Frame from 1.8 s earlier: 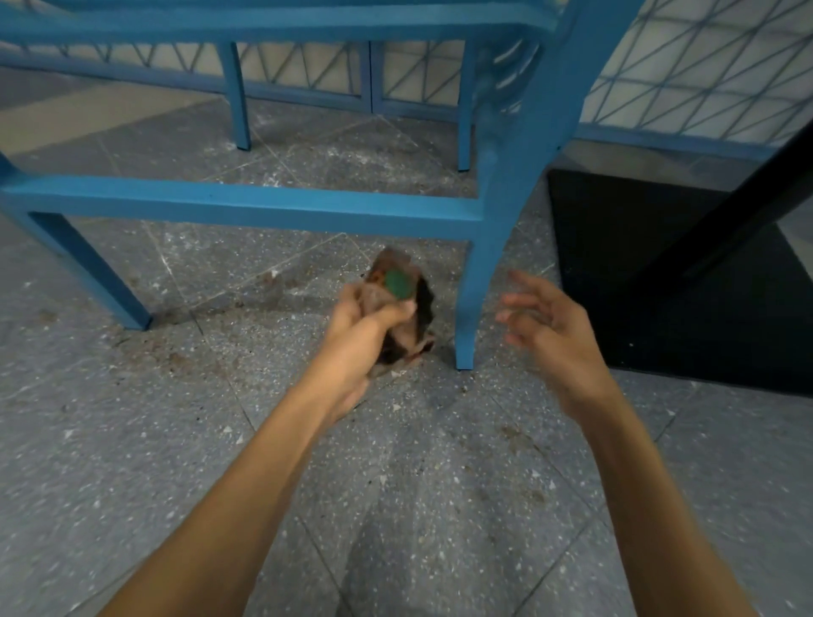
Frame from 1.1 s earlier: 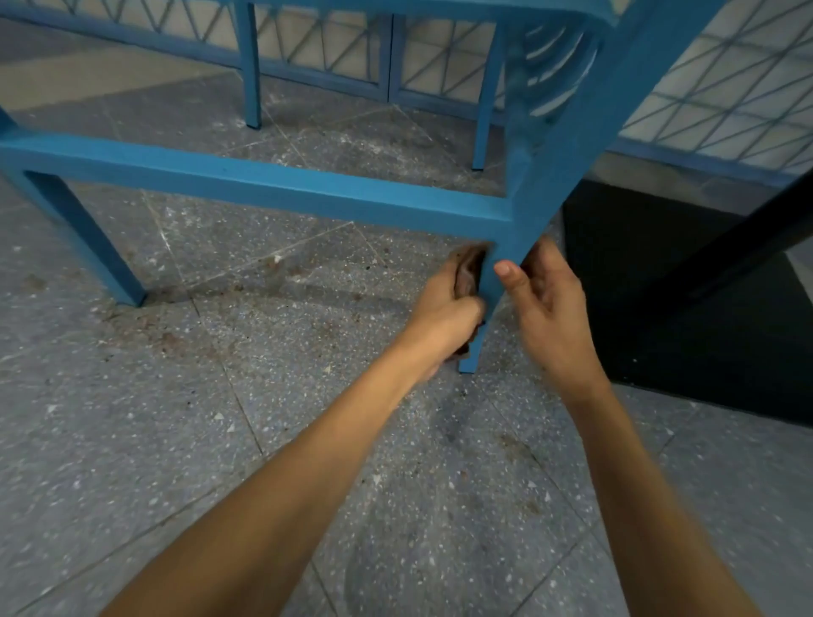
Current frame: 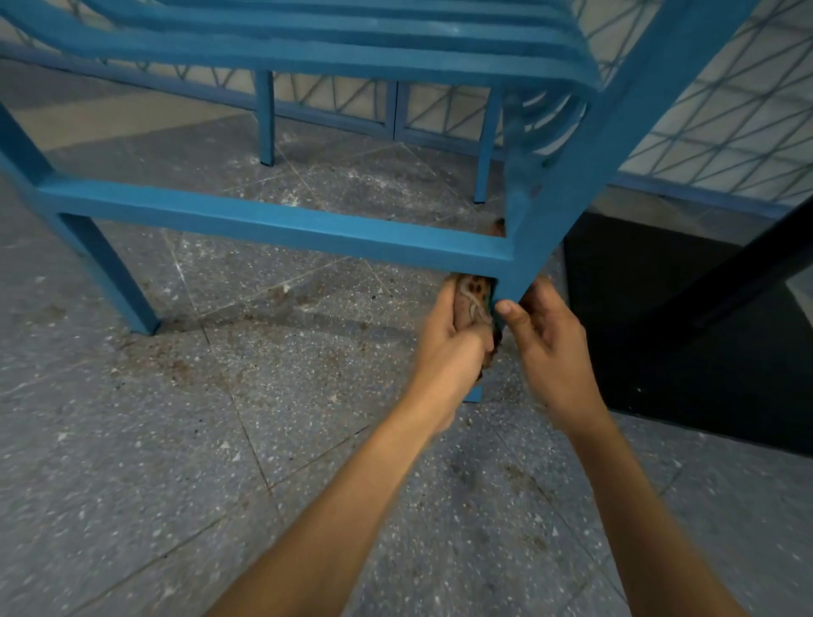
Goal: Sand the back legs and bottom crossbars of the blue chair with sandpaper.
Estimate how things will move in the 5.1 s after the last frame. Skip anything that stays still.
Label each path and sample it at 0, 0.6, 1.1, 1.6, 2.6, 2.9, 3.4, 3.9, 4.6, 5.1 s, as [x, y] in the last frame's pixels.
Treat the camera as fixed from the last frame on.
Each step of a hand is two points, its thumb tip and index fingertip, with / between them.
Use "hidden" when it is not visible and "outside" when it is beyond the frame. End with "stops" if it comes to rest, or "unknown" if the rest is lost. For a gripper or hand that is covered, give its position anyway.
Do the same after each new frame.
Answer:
crumpled brown sandpaper: [475, 309] [428, 298] [244, 177] [479, 204] [161, 161] [43, 224] outside outside outside [10, 188]
left hand: [488, 335]/[492, 271] [420, 295]/[434, 273] [247, 239]/[246, 157] [430, 290]/[494, 215] [125, 249]/[174, 158] outside/[29, 183] outside outside outside outside/[55, 141]
right hand: [500, 299]/[499, 269] [466, 321]/[464, 328] [470, 174]/[433, 170] [543, 143]/[512, 112] [154, 181]/[171, 206] [40, 189]/[30, 169] [47, 255]/[37, 223] outside [61, 194]/[70, 167] [68, 192]/[71, 164]

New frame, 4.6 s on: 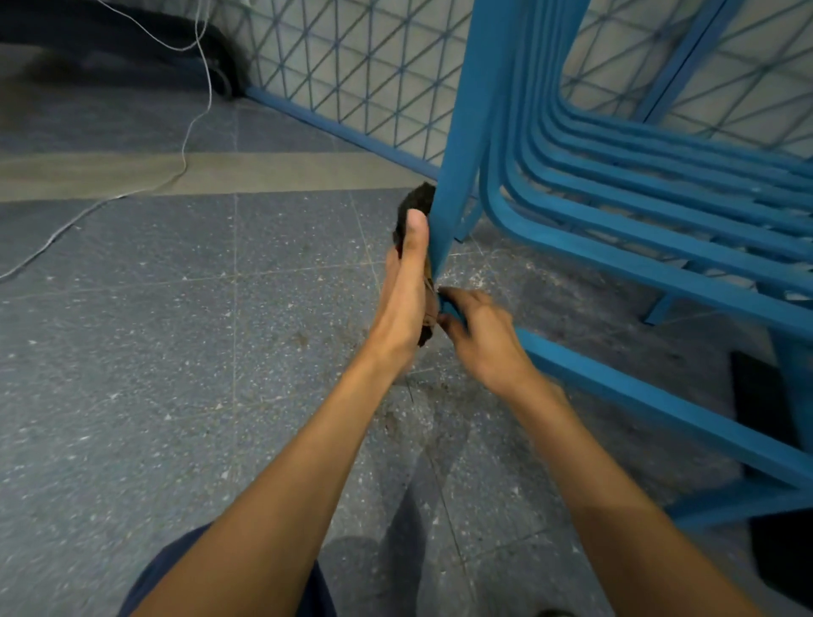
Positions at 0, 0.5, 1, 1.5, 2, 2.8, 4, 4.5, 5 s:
crumpled brown sandpaper: [426, 261] [410, 301] [397, 312] [421, 254] [440, 291] [449, 268] [381, 360] [406, 436] [365, 368]
left hand: [427, 214]/[424, 218] [394, 257]/[443, 271] [390, 285]/[421, 292] [359, 231]/[429, 214] [434, 261]/[438, 242] [454, 247]/[439, 215] [390, 353]/[382, 361] [423, 402]/[425, 397] [354, 319]/[370, 311]
right hand: [441, 313]/[439, 287] [442, 310]/[437, 283] [445, 308]/[443, 285] [458, 322]/[442, 295] [456, 318]/[443, 299] [462, 323]/[446, 308] [431, 403]/[422, 389] [450, 396]/[415, 388] [381, 352]/[394, 338]

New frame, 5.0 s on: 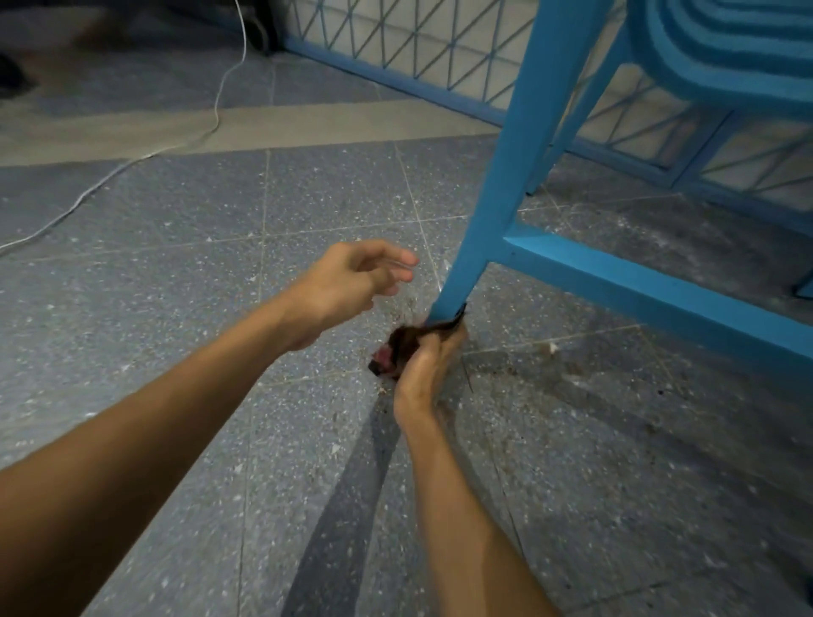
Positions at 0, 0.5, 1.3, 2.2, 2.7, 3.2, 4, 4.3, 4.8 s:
crumpled brown sandpaper: [409, 342] [440, 299] [416, 357] [454, 291] [444, 335] [465, 281] [441, 335] stops
left hand: [394, 273]/[416, 261] [391, 307]/[407, 303] [378, 343]/[424, 397] [419, 322]/[470, 294] [414, 352]/[446, 324] [453, 332]/[469, 237] [453, 361]/[438, 307] [465, 382]/[454, 307] [456, 357]/[450, 317]
right hand: [431, 321]/[448, 304] [443, 294]/[476, 252] [394, 369]/[432, 345] [497, 329]/[495, 282] [517, 334]/[514, 294] [525, 320]/[529, 286] [499, 295]/[499, 257] [523, 325]/[524, 292] [618, 384]/[596, 338]

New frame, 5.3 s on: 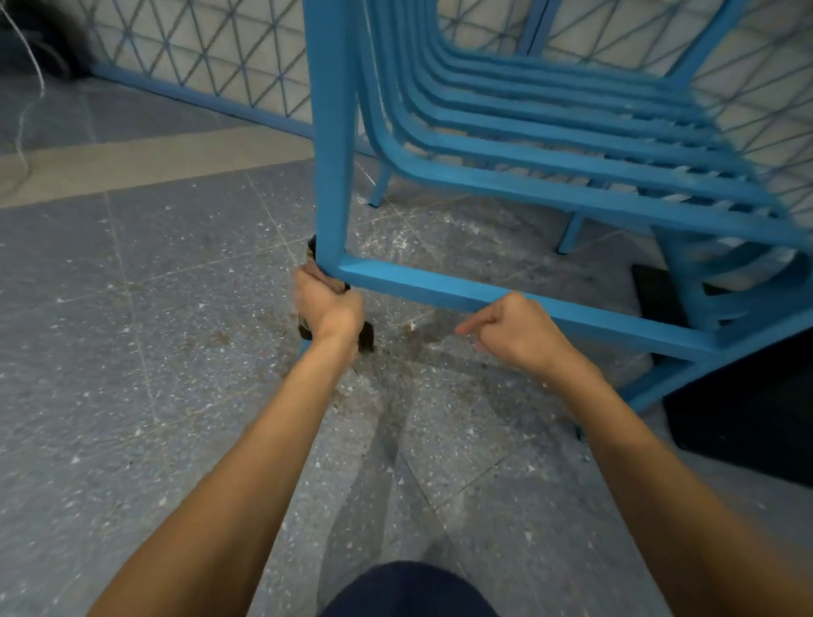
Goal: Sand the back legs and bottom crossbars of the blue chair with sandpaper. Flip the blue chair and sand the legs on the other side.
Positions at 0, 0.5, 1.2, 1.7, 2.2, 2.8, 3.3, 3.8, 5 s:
crumpled brown sandpaper: [330, 290] [330, 337] [539, 365] [552, 366] [555, 351] [508, 345] [149, 371] [208, 373] [338, 233]
blue slatted metal chair: [546, 134] [546, 134] [543, 128] [525, 126] [500, 129] [482, 131] [418, 148] [416, 148] [466, 157]
left hand: [339, 295]/[329, 273] [333, 332]/[334, 302] [535, 362]/[553, 329] [542, 355]/[567, 323] [560, 313]/[558, 348] [524, 295]/[514, 321] [159, 296]/[125, 306] [160, 330]/[178, 349] [352, 222]/[343, 227]
right hand: [487, 325]/[456, 324] [500, 340]/[464, 329] [747, 320]/[735, 294] [683, 330]/[679, 323] [648, 291]/[635, 291] [599, 295]/[582, 237] [426, 387]/[421, 299] [577, 333]/[569, 344] [738, 250]/[733, 255]

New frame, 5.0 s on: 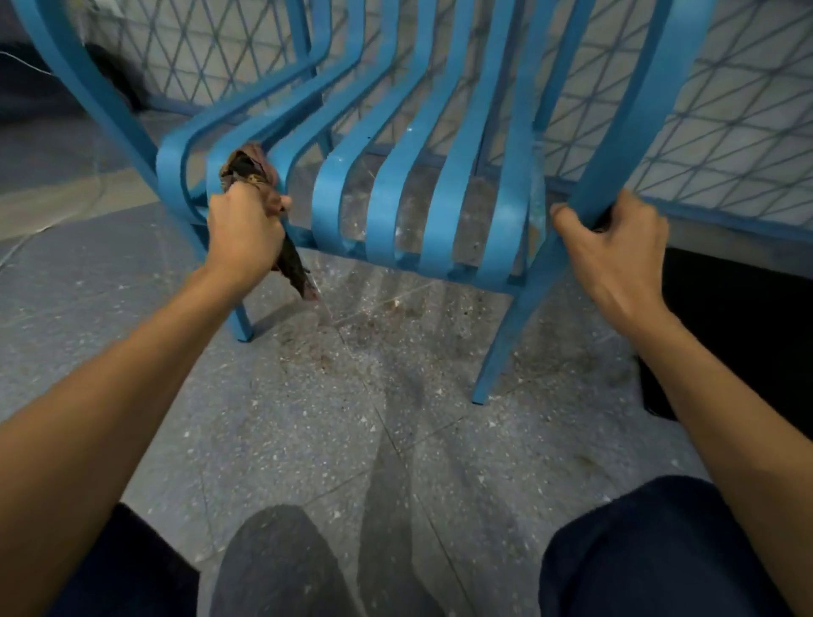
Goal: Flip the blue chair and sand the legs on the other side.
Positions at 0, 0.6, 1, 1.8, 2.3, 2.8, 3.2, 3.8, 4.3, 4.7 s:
crumpled brown sandpaper: [267, 210] [299, 212] [300, 226] [352, 405] [500, 457] [478, 344] [488, 307] [469, 352] [440, 398] [448, 380]
blue slatted metal chair: [400, 146] [434, 145] [436, 149] [375, 163] stops
left hand: [274, 201]/[273, 206] [313, 179]/[298, 201] [315, 191]/[293, 217] [342, 340]/[356, 348] [492, 435]/[508, 404] [403, 324]/[402, 338] [416, 336]/[413, 344] [393, 356]/[393, 359] [410, 358]/[397, 325] [403, 305]/[409, 309]
right hand: [562, 203]/[566, 207] [577, 227]/[589, 239] [594, 232]/[605, 245] [472, 368]/[504, 371] [520, 407]/[474, 394] [459, 355]/[485, 325] [465, 320]/[504, 283] [473, 334]/[478, 317] [446, 387]/[452, 364] [436, 389]/[467, 352]

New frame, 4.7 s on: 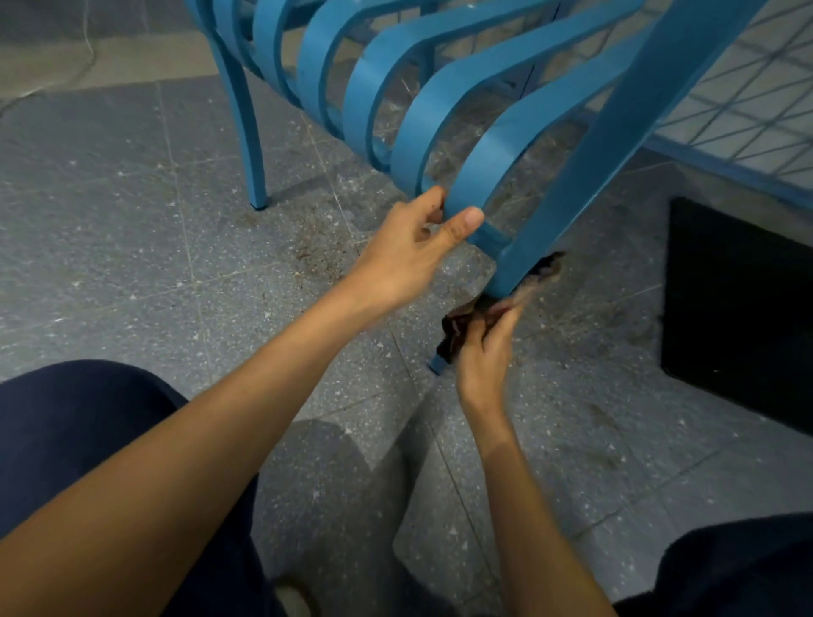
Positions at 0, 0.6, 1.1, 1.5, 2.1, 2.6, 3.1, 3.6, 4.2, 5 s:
crumpled brown sandpaper: [489, 309] [500, 290] [468, 327] [463, 323] [424, 387] [385, 304] [471, 323] [487, 301] [442, 359] [419, 348]
left hand: [480, 205]/[480, 214] [480, 210]/[480, 210] [476, 210]/[474, 212] [473, 211]/[476, 214] [393, 369]/[408, 382] [383, 293]/[409, 291] [473, 316]/[467, 300] [488, 264]/[502, 247] [436, 360]/[438, 339] [421, 358]/[420, 332]
right hand: [476, 317]/[513, 282] [507, 291]/[526, 253] [478, 330]/[477, 310] [457, 329]/[495, 304] [442, 389]/[433, 364] [482, 354]/[476, 336] [539, 268]/[557, 230] [501, 267]/[522, 226] [506, 283]/[522, 235] [536, 284]/[549, 244]

